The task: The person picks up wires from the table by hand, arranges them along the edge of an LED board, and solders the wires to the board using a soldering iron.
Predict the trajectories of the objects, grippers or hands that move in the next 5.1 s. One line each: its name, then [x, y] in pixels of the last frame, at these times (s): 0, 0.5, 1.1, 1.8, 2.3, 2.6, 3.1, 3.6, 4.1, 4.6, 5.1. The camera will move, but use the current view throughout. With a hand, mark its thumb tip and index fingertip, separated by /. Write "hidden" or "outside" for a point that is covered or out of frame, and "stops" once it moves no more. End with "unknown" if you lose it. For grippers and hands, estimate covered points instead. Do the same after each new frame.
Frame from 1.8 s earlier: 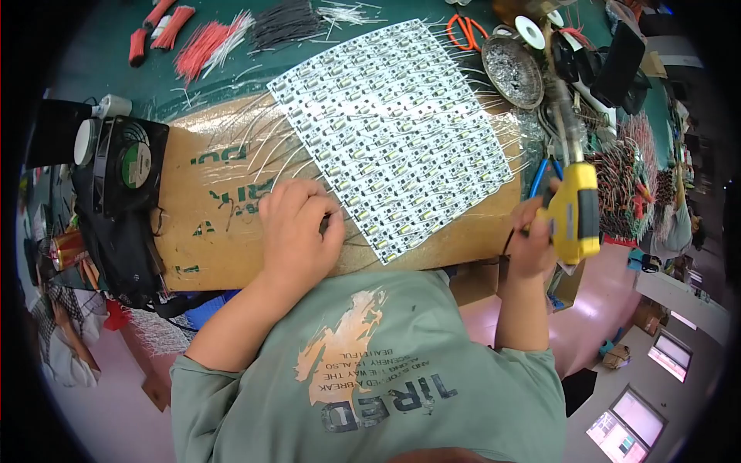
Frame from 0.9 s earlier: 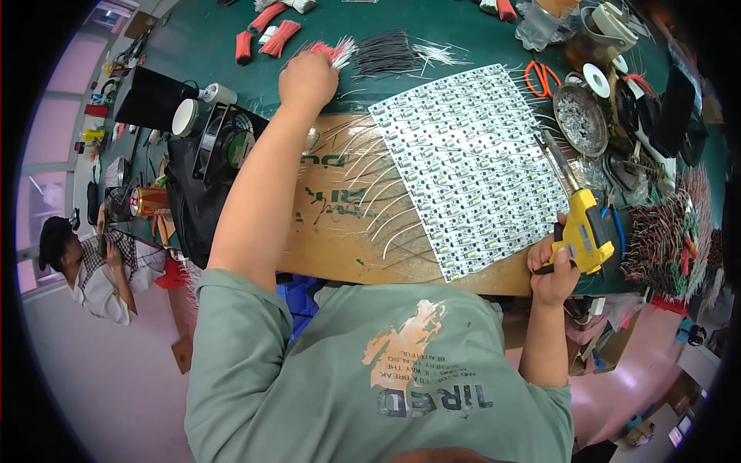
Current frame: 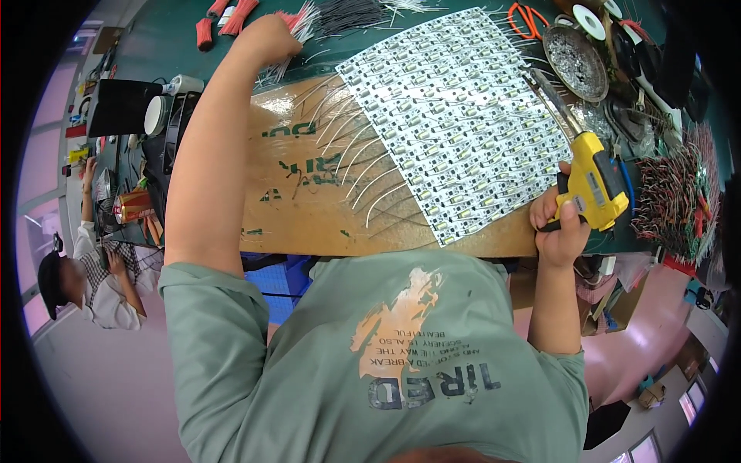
yellow soldering gun: hidden hidden [593, 169] [593, 173] [513, 274] [516, 282] [518, 283] [522, 284] [523, 300] [517, 294] [523, 298]
small bunch of white wires: hidden hidden hidden [323, 73] [410, 198] [414, 199] [414, 199] [413, 198] [422, 212] [423, 211] [425, 218]
left hand: [294, 47]/[280, 45] [278, 47]/[274, 44] [261, 51]/[261, 51] [304, 70]/[309, 65] [395, 213]/[407, 202] [396, 216]/[408, 205] [398, 216]/[409, 204] [398, 216]/[409, 204] [403, 230]/[417, 220] [405, 229]/[416, 218] unknown

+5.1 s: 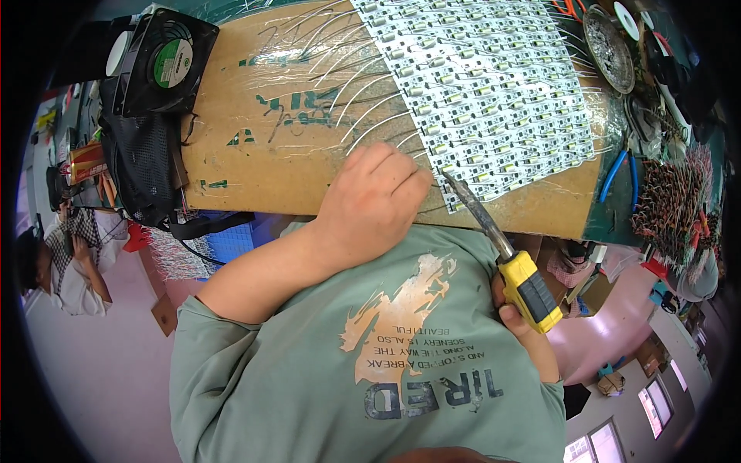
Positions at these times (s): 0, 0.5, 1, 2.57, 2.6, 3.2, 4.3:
yellow soldering gun: [523, 279] [527, 293] [519, 289] [516, 301] [516, 301] [520, 305] [605, 175]
small bunch of white wires: [434, 179] [437, 187] [438, 189] [443, 206] [443, 206] hidden hidden
right hand: [490, 308]/[500, 301] [492, 318]/[502, 312] [490, 318]/[496, 312] [487, 329]/[499, 315] [486, 329]/[499, 316] [493, 331]/[502, 318] [585, 207]/[569, 159]

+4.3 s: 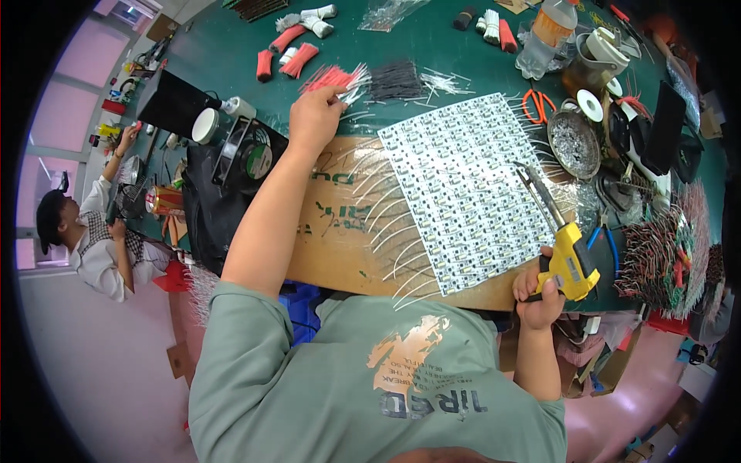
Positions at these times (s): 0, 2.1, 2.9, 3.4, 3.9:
yellow soldering gun: [571, 252] [566, 249] [566, 251] [569, 251] [564, 239]
left hand: [343, 104]/[341, 90] [324, 85]/[321, 85] [334, 91]/[332, 92] [350, 105]/[349, 106] [366, 129]/[364, 127]
right hand: [552, 281]/[543, 246] [546, 277]/[537, 244] [547, 279]/[537, 246] [549, 279]/[539, 246] [542, 269]/[533, 236]

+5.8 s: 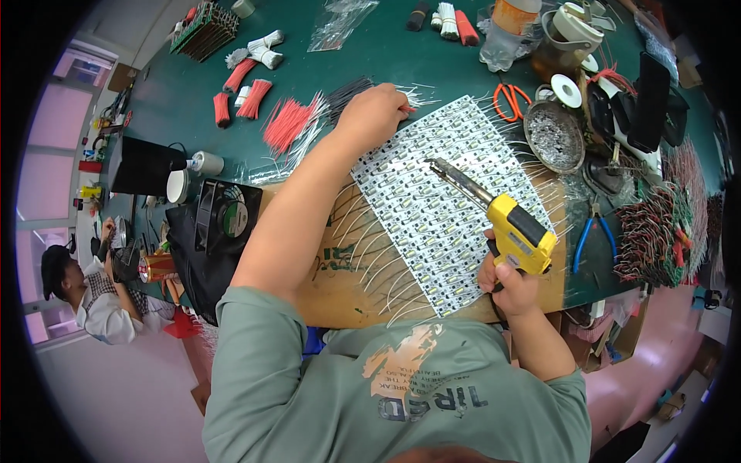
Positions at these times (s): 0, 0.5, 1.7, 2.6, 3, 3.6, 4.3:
yellow soldering gun: [514, 225] [516, 224] [443, 207] [438, 205] [436, 207] [441, 217] [447, 228]
small bunch of red wires: [409, 109] [363, 125] [355, 177] [355, 182] [354, 182] [353, 186] [359, 194]
left hand: [403, 114]/[400, 110] [357, 127]/[359, 123] [347, 188]/[350, 177] [345, 187]/[351, 178] [345, 187]/[350, 178] [345, 189]/[349, 179] [350, 199]/[355, 190]
right hand: [497, 266]/[488, 231] [498, 267]/[489, 231] [434, 260]/[434, 236] [428, 251]/[430, 231] [428, 255]/[428, 235] [431, 274]/[430, 262] [435, 274]/[437, 240]

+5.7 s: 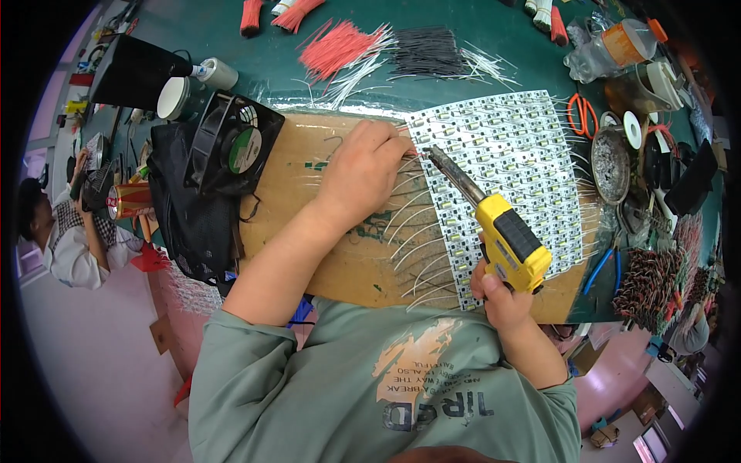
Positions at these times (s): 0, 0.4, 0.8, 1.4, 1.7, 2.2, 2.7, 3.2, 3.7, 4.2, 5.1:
yellow soldering gun: [505, 230] [504, 236] [501, 234] [498, 235] [511, 241] [509, 255] [504, 254] [514, 257] [512, 268] [509, 271] [520, 289]
small bunch of red wires: [411, 154] [417, 170] [416, 172] [418, 172] [418, 172] [424, 189] [424, 190] [424, 189] [428, 205] stops
left hand: [397, 154]/[410, 146] [400, 171]/[415, 162] [400, 173]/[416, 163] [400, 172]/[416, 163] [400, 173]/[416, 163] [407, 187]/[423, 179] [405, 189]/[422, 179] [407, 189]/[422, 179] [410, 204]/[426, 196] stops
right hand: [480, 280]/[481, 256] [480, 282]/[484, 245] [480, 279]/[483, 249] [477, 280]/[485, 242] [482, 285]/[488, 242] [483, 299]/[489, 259] [481, 297]/[484, 267] [486, 302]/[487, 276] [485, 311]/[489, 278] [485, 312]/[488, 280] [493, 332]/[492, 304]

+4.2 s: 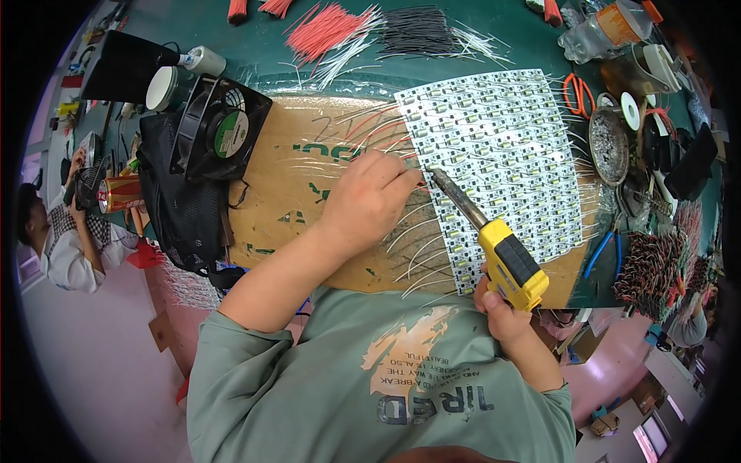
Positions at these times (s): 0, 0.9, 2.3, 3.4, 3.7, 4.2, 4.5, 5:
yellow soldering gun: [505, 252] [518, 270] [509, 273] [505, 268] [558, 270] [623, 241] [537, 292] [512, 291]
small bunch of red wires: [418, 185] [417, 185] [423, 203] [423, 204] [425, 204] [417, 203] [423, 225] [427, 227]
left hand: [401, 186]/[416, 176] [398, 188]/[416, 174] [408, 203]/[423, 192] [406, 202]/[422, 191] [410, 202]/[427, 192] [401, 199]/[419, 191] [409, 218]/[425, 208] [411, 219]/[427, 207]
right hand: [481, 296]/[484, 262] [491, 316]/[489, 287] [481, 311]/[479, 304] [480, 306]/[478, 301] [524, 307]/[525, 257] [592, 260]/[601, 235] [508, 335]/[506, 287] [483, 327]/[485, 307]

